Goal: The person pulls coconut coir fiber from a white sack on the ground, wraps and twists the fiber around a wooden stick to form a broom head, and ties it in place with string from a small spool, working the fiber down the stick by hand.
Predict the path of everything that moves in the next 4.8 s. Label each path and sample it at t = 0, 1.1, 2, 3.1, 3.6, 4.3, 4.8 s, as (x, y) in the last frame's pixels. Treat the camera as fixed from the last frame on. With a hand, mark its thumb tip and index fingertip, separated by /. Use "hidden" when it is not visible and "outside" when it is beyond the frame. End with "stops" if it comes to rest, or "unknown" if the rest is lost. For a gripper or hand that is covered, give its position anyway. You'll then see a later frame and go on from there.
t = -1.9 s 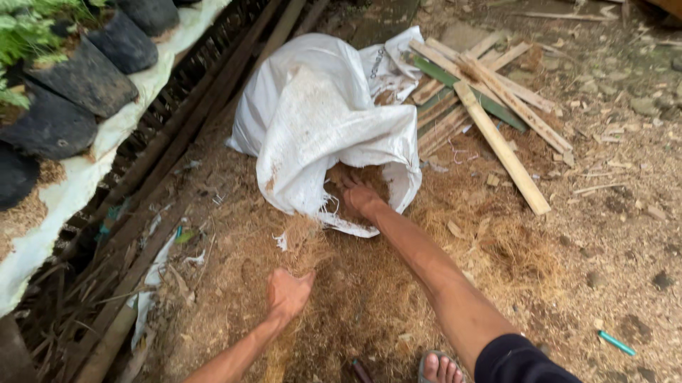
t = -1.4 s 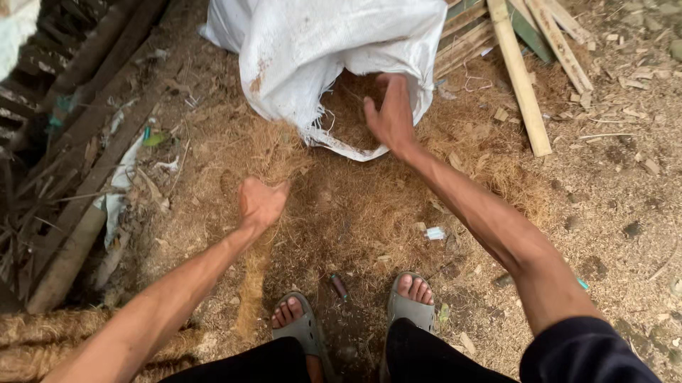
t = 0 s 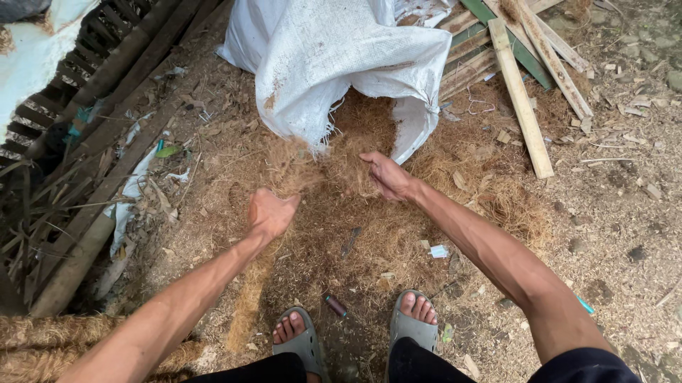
coir-wrapped wooden stick: (264, 250) (277, 251) (274, 254) (261, 260) (272, 254) (244, 232) (251, 219)
small dark string spool with teal core: (336, 305) (336, 305) (336, 305) (336, 305) (336, 292) (396, 279) (464, 202)
clump of brown coir fiber: (352, 168) (332, 197) (328, 212) (307, 170) (305, 158) (268, 136) (266, 133)
left hand: (292, 199)/(281, 215) (319, 243)/(293, 206) (333, 236)/(313, 206) (311, 201)/(306, 204) (276, 177)/(296, 186) (275, 161)/(261, 152) (278, 165)/(271, 157)
right hand: (358, 155)/(361, 178) (339, 184)/(320, 191) (328, 205)/(320, 181) (326, 221)/(330, 219) (339, 310)/(321, 304) (384, 294)/(401, 291) (442, 220)/(467, 216)

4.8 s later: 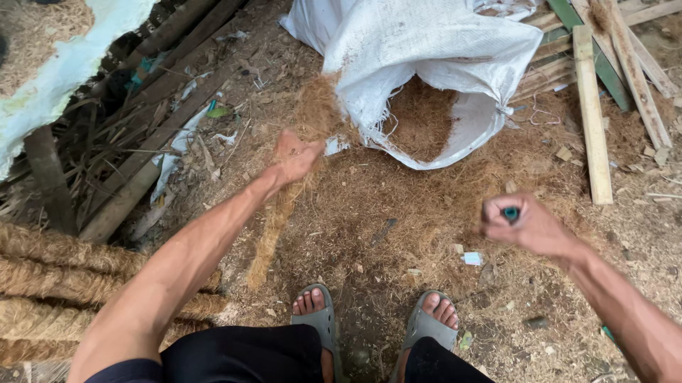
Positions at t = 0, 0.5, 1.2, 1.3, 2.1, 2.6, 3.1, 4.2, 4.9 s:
coir-wrapped wooden stick: (288, 191) (312, 237) (319, 234) (316, 236) (328, 223) (303, 224) (288, 224) (291, 212) (297, 210)
small dark string spool with teal core: (510, 215) (434, 122) hidden hidden (410, 177) (402, 174) (389, 209) (434, 171) (429, 202)
clump of brown coir fiber: (318, 109) (371, 196) (383, 207) (380, 215) (389, 205) (395, 229) (364, 202) (385, 202) (364, 154)
left hand: (324, 143)/(318, 134) (363, 227)/(354, 188) (369, 230)/(352, 177) (368, 231)/(352, 181) (364, 216)/(361, 180) (385, 251)/(344, 238) (366, 228)/(338, 220) (378, 221)/(356, 199) (355, 175)/(332, 181)
right hand: (482, 229)/(512, 230) (423, 135)/(439, 137) (379, 132)/(389, 154) (350, 173)/(361, 176) (398, 197)/(389, 184) (386, 198)/(405, 186) (378, 221)/(386, 214) (411, 182)/(407, 177) (397, 210)/(404, 171)

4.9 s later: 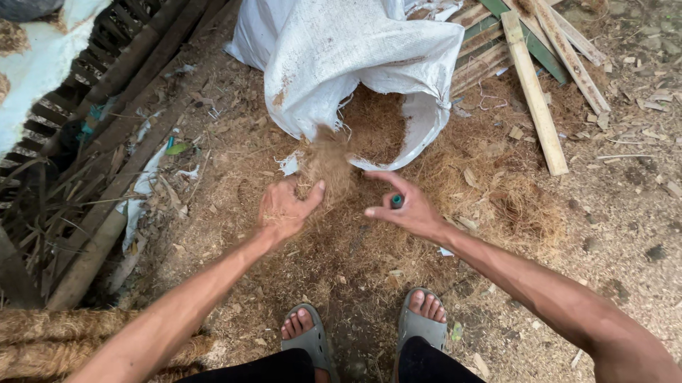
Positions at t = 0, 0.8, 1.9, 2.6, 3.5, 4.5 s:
coir-wrapped wooden stick: (272, 232) (266, 242) (272, 245) (283, 244) (263, 223) (315, 228)
small dark string spool with teal core: (396, 201) (398, 195) (362, 232) (401, 223) (373, 217) (381, 159)
clump of brown coir fiber: (328, 165) (309, 164) (341, 196) (357, 218) (332, 155) (359, 145)
left hand: (322, 187)/(303, 197) (308, 169)/(288, 192) (342, 215)/(316, 226) (354, 238)/(341, 224) (325, 165)/(298, 151) (346, 162)/(327, 167)
right hand: (368, 214)/(369, 176) (374, 194)/(375, 194) (344, 230)/(356, 239) (398, 245)/(404, 246) (353, 234)/(360, 234) (344, 163)/(356, 145)

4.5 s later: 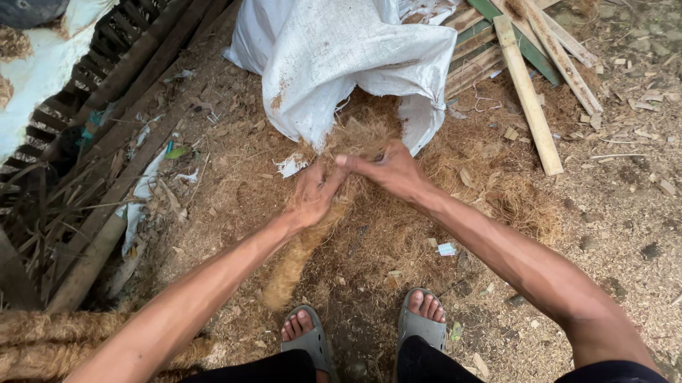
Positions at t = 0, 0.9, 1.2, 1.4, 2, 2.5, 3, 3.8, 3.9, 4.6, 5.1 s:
coir-wrapped wooden stick: (314, 229) (330, 212) (330, 213) (329, 210) (328, 207) (328, 208) (330, 214) (336, 212) (336, 211) (352, 236) (332, 208)
small dark string spool with teal core: (378, 160) (382, 168) (376, 164) (371, 159) (382, 169) (354, 204) (343, 197) (375, 204) (380, 204) (370, 142) hidden
clump of brown coir fiber: (357, 147) (361, 152) (358, 148) (357, 143) (350, 139) (354, 138) (360, 141) (365, 143) (365, 142) (415, 198) (356, 140)
left hand: (344, 164)/(325, 169) (358, 199)/(335, 146) (346, 188)/(323, 141) (347, 190)/(322, 146) (364, 186)/(325, 152) (329, 185)/(322, 144) (339, 221)/(333, 162) (350, 207)/(335, 171) (352, 207)/(337, 172) (369, 241)/(375, 207) (341, 206)/(324, 176)
right hand: (342, 164)/(353, 147) (347, 169)/(352, 159) (344, 167)/(371, 177) (341, 160)/(366, 172) (364, 149)/(369, 128) (354, 214)/(345, 198) (338, 210)/(335, 194) (363, 220)/(366, 215) (368, 221)/(378, 218) (356, 165)/(376, 153) (413, 250)/(423, 249)

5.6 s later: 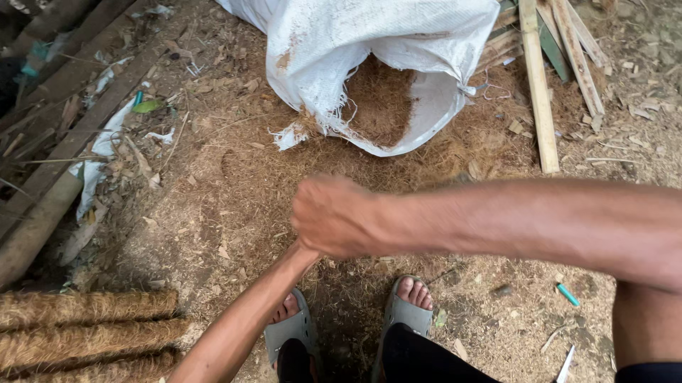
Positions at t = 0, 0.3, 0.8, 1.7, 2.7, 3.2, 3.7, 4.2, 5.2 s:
coir-wrapped wooden stick: (354, 218) (369, 236) (333, 185) (360, 235) (332, 209) (330, 204) (326, 197) (322, 202) (314, 203)
small dark string spool with teal core: hidden hidden hidden (347, 200) (372, 204) (363, 207) (375, 213) (383, 196) (398, 163)
clump of brown coir fiber: (413, 182) (444, 221) (369, 117) (423, 218) (367, 162) (363, 164) (355, 143) (353, 151) (338, 165)
left hand: (379, 232)/(384, 194) (383, 251)/(385, 217) (355, 177)/(334, 143) (372, 251)/(366, 228) (347, 216)/(326, 183) (349, 210)/(330, 161) (354, 184)/(339, 157) (354, 193)/(326, 155) (337, 195)/(320, 160)
right hand: (318, 241)/(356, 223) (331, 154)/(360, 159) (390, 195)/(411, 196) (348, 225)/(359, 218) (351, 214)/(363, 220) (331, 210)/(335, 209) (348, 216)/(361, 224) (368, 246)/(373, 255) (376, 181)/(393, 172)

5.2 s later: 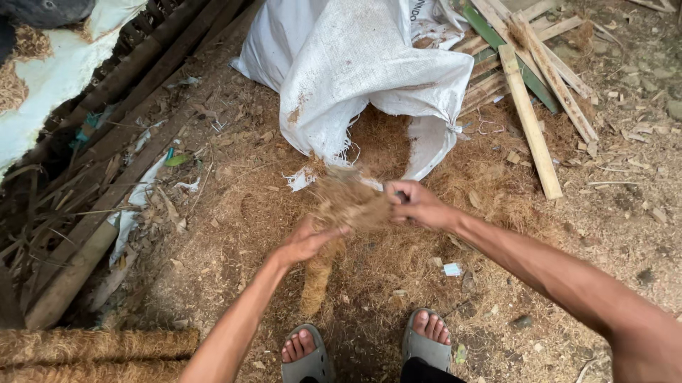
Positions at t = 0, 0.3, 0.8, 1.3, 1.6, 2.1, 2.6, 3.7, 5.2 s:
coir-wrapped wooden stick: (325, 239) (331, 239) (328, 242) (333, 254) (333, 256) (321, 253) (324, 251) (357, 260) (351, 253)
small dark string spool with teal core: (402, 197) (377, 227) (372, 221) (369, 252) hidden hidden hidden (346, 181) (389, 182)
clump of brown coir fiber: (346, 202) (352, 195) (343, 200) (347, 203) (351, 203) (334, 195) (340, 196) (381, 229) (367, 220)
left hand: (346, 231)/(330, 199) (351, 231)/(333, 198) (340, 241)/(347, 207) (342, 202)/(319, 186) (347, 217)/(342, 191) (355, 210)/(324, 177) (362, 208)/(330, 173) (388, 261)/(371, 239) (391, 235)/(351, 189)
right hand: (383, 215)/(398, 206) (355, 235)/(350, 234) (351, 224)/(353, 227) (357, 244)/(365, 254) (359, 240)/(367, 255) (360, 284)/(370, 285) (368, 284)/(383, 292) (352, 212)/(364, 188) (376, 201)/(398, 191)

